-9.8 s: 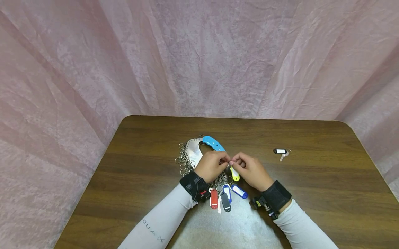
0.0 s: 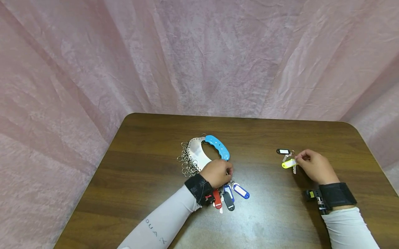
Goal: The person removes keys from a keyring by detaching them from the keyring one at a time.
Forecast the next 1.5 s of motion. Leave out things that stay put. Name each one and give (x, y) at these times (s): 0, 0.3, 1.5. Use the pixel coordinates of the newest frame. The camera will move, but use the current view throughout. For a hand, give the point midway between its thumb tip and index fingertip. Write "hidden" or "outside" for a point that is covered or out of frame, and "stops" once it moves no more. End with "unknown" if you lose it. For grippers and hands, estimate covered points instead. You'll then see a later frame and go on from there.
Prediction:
key with blue tag: (241, 191) (239, 189) (235, 181)
left hand: (227, 176) (228, 172) (228, 167)
right hand: (294, 157) (295, 160) (242, 170)

